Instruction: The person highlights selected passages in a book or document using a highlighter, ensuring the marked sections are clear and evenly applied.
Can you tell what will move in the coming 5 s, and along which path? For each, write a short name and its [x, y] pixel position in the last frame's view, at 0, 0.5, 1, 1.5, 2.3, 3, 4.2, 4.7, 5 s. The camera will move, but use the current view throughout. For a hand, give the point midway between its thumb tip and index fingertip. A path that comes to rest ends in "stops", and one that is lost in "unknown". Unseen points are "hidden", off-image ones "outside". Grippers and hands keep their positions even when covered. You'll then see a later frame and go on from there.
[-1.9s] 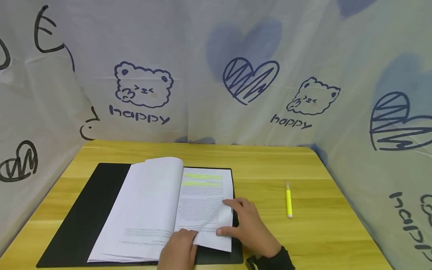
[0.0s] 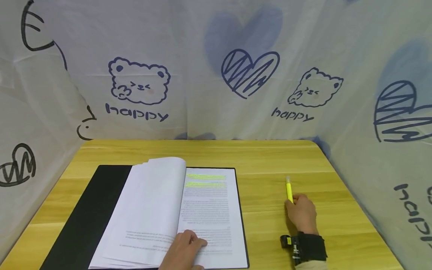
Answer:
yellow highlighter: [290, 195] [279, 187] [275, 187] [272, 188] [239, 216] [227, 219] [227, 231] [238, 218] [243, 213]
clear highlighter cap: [288, 180] [275, 171] [271, 171] [267, 172] [221, 218] [208, 221] [210, 233] [208, 242] [207, 246]
black folder with printed pages: [161, 217] [161, 214] [167, 209] [175, 199] stops
left hand: [206, 250] [198, 242] [199, 239] [205, 225] [222, 216] [210, 215] [211, 226] unknown
right hand: [285, 195] [275, 188] [272, 188] [269, 189] [245, 207] [236, 215] [237, 225] unknown

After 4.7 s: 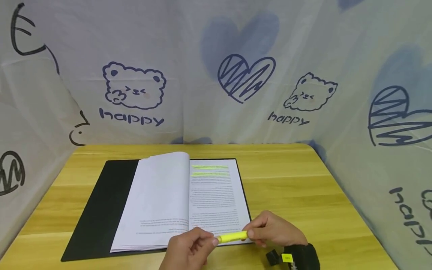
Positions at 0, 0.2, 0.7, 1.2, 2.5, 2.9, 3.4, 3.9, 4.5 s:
yellow highlighter: [236, 225] [241, 219] [250, 208] [243, 212] [240, 211] [246, 203] [232, 183] [214, 164] [210, 166]
clear highlighter cap: [205, 249] [204, 254] [202, 263] hidden hidden hidden outside stops

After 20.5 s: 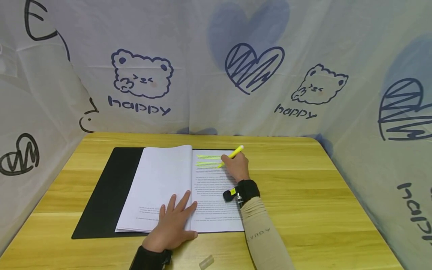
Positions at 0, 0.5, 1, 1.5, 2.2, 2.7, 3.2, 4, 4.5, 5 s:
yellow highlighter: [232, 156] [233, 156] [234, 156] [235, 156] [236, 156] [237, 156] [238, 156] [240, 156] stops
right hand: [224, 158] [225, 158] [226, 158] [227, 159] [228, 159] [229, 159] [230, 159] [232, 158] stops

